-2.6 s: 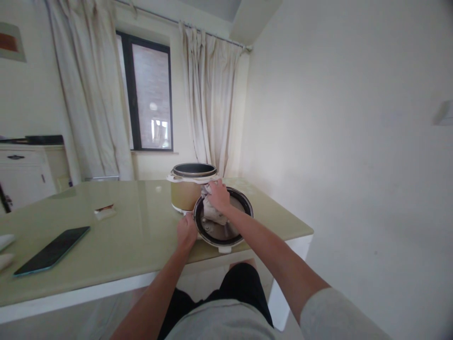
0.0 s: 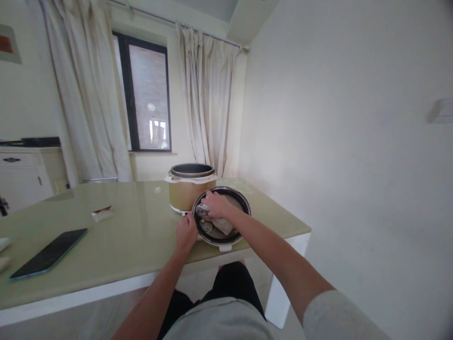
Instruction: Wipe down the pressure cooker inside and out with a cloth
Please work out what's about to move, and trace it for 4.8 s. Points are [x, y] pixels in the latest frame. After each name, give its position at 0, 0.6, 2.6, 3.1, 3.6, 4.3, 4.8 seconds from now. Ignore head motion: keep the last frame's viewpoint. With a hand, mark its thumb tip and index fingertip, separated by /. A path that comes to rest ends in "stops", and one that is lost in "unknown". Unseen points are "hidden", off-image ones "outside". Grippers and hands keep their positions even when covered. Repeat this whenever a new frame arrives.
round pressure cooker lid: [222, 217] [223, 217] [224, 218] hidden hidden [235, 191] [235, 191]
beige patterned cloth: [216, 220] [232, 213] [230, 206] [262, 197] [252, 223] [239, 217] [239, 217]
gold inner pot with black lining: [192, 170] [192, 170] [192, 170] [192, 170] [192, 170] [193, 171] [193, 158]
left hand: [189, 215]/[195, 222] [191, 215]/[196, 223] [198, 219]/[200, 217] unknown
right hand: [208, 213]/[203, 204] [226, 207]/[222, 200] [228, 193]/[229, 186] [272, 181]/[270, 180] [252, 199]/[251, 199] [245, 197]/[246, 197] [246, 198]/[246, 198]

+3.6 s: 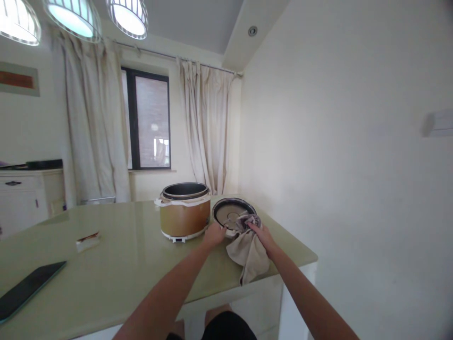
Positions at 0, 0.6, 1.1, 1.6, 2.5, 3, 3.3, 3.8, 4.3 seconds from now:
beige patterned cloth: [248, 249] [236, 240] [235, 241] [250, 233] [200, 254] [200, 258] [200, 261] [193, 221] [208, 250]
gold inner pot with black lining: [185, 191] [186, 191] [185, 178] [203, 221] [193, 256] [198, 251] [187, 264] [194, 262] [197, 258]
right hand: [248, 221]/[247, 220] [241, 217]/[243, 217] [242, 219]/[243, 218] [250, 207]/[252, 206] [188, 264]/[180, 246] unknown

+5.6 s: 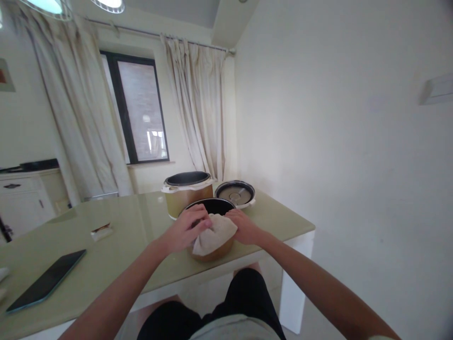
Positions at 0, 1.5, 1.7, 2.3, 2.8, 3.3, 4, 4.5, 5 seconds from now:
beige patterned cloth: [214, 234] [212, 256] [211, 258] [199, 266] [205, 269] [192, 258] [197, 256] [182, 248] [184, 254]
left hand: [212, 220]/[209, 228] [221, 245]/[214, 229] [218, 237]/[207, 237] [218, 233]/[213, 230] [215, 229]/[211, 233] [200, 225]/[198, 235] [204, 223]/[204, 231] [189, 222]/[191, 233] [191, 227]/[192, 237]
right hand: [225, 234]/[223, 229] [231, 237]/[214, 216] [227, 242]/[213, 218] [218, 227]/[211, 225] [215, 222]/[213, 228] [223, 211]/[223, 223] [213, 225]/[219, 233] [227, 214]/[227, 228] [232, 214]/[232, 228]

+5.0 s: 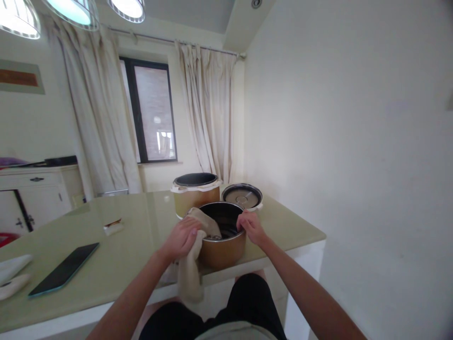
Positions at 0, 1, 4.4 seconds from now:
beige patterned cloth: [191, 255] [203, 262] hidden
left hand: [199, 228]/[199, 238] [214, 233]/[209, 240] [196, 209]/[200, 204]
right hand: [240, 217]/[239, 232] [228, 230]/[235, 239] unknown

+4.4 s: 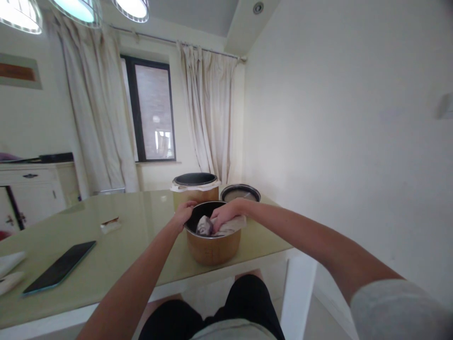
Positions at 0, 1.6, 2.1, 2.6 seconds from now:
gold inner pot with black lining: [213, 234] [203, 232] stops
left hand: [195, 208]/[199, 204] [212, 238]/[209, 239] [211, 242]/[199, 248] [204, 231]/[198, 242]

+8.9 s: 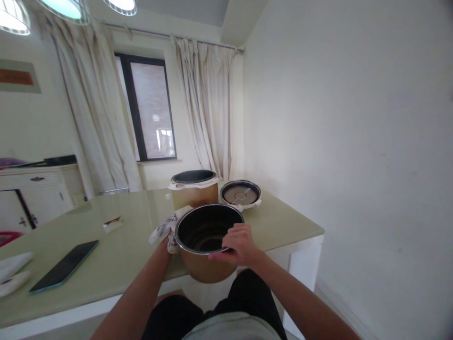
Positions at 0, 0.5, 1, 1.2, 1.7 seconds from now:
beige patterned cloth: hidden hidden [209, 269] [215, 272] [219, 266]
gold inner pot with black lining: [210, 243] [207, 238] [236, 225] [241, 224] [269, 221]
right hand: [206, 257]/[226, 251] [194, 251]/[214, 249] [216, 227]/[231, 232] [223, 227]/[238, 233] [253, 219]/[268, 227]

